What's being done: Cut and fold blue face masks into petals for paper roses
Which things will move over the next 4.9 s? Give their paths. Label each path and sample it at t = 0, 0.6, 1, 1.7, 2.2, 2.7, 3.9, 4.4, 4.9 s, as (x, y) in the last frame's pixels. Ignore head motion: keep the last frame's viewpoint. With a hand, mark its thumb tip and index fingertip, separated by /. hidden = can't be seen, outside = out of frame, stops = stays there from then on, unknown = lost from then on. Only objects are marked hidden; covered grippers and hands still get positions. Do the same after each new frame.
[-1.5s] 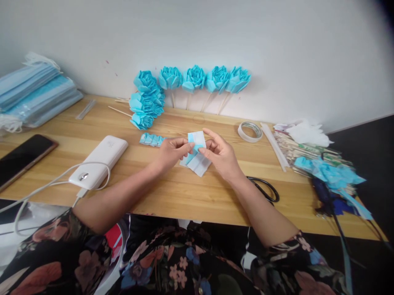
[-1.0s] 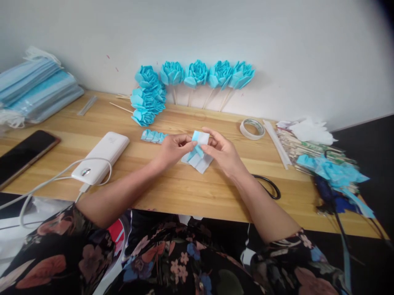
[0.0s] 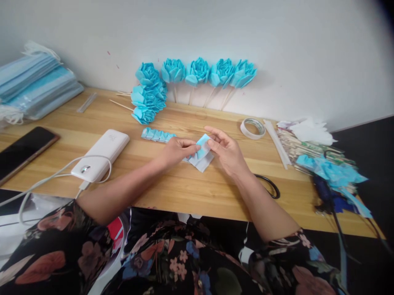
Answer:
small blue mask piece (petal): (203, 144) (202, 147) (200, 146) (199, 147) (203, 143) (200, 139) (201, 135) (202, 136) (204, 139)
left hand: (201, 148)/(195, 156) (200, 146)/(194, 155) (200, 144)/(195, 153) (201, 144)/(194, 153) (202, 143)/(193, 152) (198, 138)/(193, 147) (199, 139)/(199, 148) (198, 139)/(197, 150) (201, 141)/(199, 151)
right hand: (206, 140)/(204, 129) (205, 145)/(206, 144) (208, 148)/(203, 148) (207, 146)/(203, 148) (204, 143)/(205, 144) (211, 140)/(212, 130) (205, 141)/(207, 136) (203, 143)/(202, 139) (204, 142)/(206, 147)

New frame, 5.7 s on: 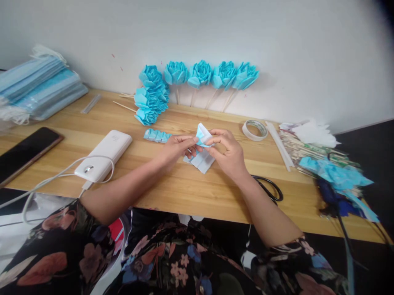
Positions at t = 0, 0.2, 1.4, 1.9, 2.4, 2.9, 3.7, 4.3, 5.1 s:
left hand: (202, 138)/(200, 148) (202, 139)/(199, 150) (201, 144)/(199, 154) (203, 145)/(199, 155) (201, 144)/(198, 155) (205, 149)/(201, 155) (202, 143)/(199, 151) (206, 144)/(198, 151) (206, 140)/(198, 149)
right hand: (207, 146)/(207, 146) (206, 146)/(205, 147) (206, 144)/(210, 130) (207, 145)/(212, 140) (207, 143)/(205, 143) (209, 141)/(210, 143) (207, 144)/(208, 146) (207, 142)/(206, 143) (206, 144)/(202, 138)

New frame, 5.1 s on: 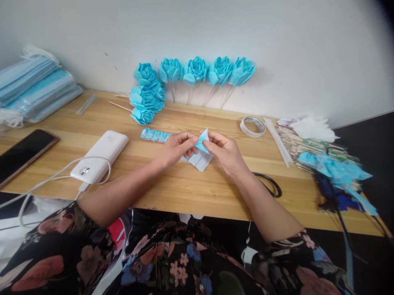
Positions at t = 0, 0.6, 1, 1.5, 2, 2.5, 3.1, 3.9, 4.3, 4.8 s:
left hand: (202, 138)/(195, 147) (202, 139)/(194, 146) (204, 143)/(195, 146) (204, 144)/(194, 147) (201, 145)/(194, 150) (202, 150)/(193, 156) (203, 143)/(193, 147) (199, 139)/(194, 142) (198, 139)/(193, 143) (202, 143)/(194, 143)
right hand: (203, 142)/(199, 136) (200, 146)/(201, 139) (201, 145)/(202, 137) (203, 141)/(202, 142) (202, 141)/(204, 146) (199, 145)/(203, 150) (201, 141)/(202, 148) (202, 144)/(202, 148) (202, 144)/(205, 148) (203, 144)/(207, 148)

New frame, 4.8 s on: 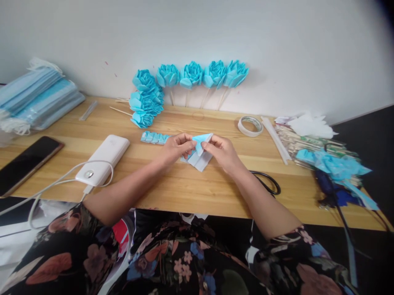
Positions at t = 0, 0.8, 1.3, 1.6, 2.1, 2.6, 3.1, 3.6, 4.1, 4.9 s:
small blue mask piece (petal): (201, 142) (198, 146) (198, 146) (198, 149) (191, 136) (192, 137) (194, 139) (196, 139) (195, 140) (195, 148)
left hand: (200, 144)/(193, 144) (200, 147)/(193, 150) (200, 146)/(192, 150) (204, 151)/(197, 153) (193, 134)/(190, 141) (196, 137)/(191, 143) (198, 138)/(193, 144) (198, 140)/(193, 145) (201, 144)/(195, 148) (203, 150)/(196, 153)
right hand: (201, 144)/(205, 149) (197, 149)/(204, 154) (198, 146)/(203, 150) (201, 141)/(204, 146) (203, 143)/(193, 136) (198, 145)/(193, 147) (196, 144)/(201, 141) (197, 145)/(201, 148) (198, 146)/(202, 148) (201, 143)/(199, 146)

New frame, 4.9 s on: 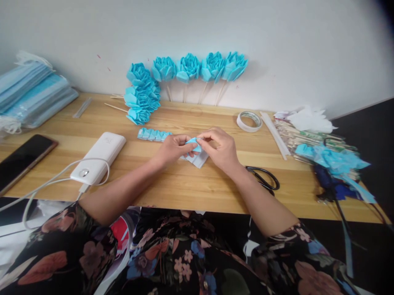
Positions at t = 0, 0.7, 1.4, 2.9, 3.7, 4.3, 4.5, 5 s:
left hand: (201, 146)/(194, 149) (201, 141)/(195, 146) (198, 138)/(192, 143) (200, 142)/(195, 144) (200, 139)/(193, 145) (198, 144)/(193, 147) (198, 145)/(193, 147) (197, 141)/(191, 144)
right hand: (199, 139)/(197, 142) (203, 137)/(191, 139) (203, 134)/(196, 135) (199, 141)/(195, 134) (198, 141)/(193, 136) (198, 138)/(200, 144) stops

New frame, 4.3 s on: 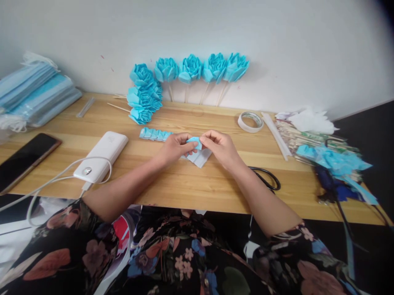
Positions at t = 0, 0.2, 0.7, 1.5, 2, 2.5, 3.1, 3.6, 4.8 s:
right hand: (199, 138)/(201, 144) (202, 135)/(202, 143) (200, 139)/(202, 142) (201, 141)/(203, 142) (200, 138)/(200, 142) (199, 142)/(203, 145) (205, 134)/(204, 138) (252, 152)/(247, 148) (238, 154)/(233, 156)

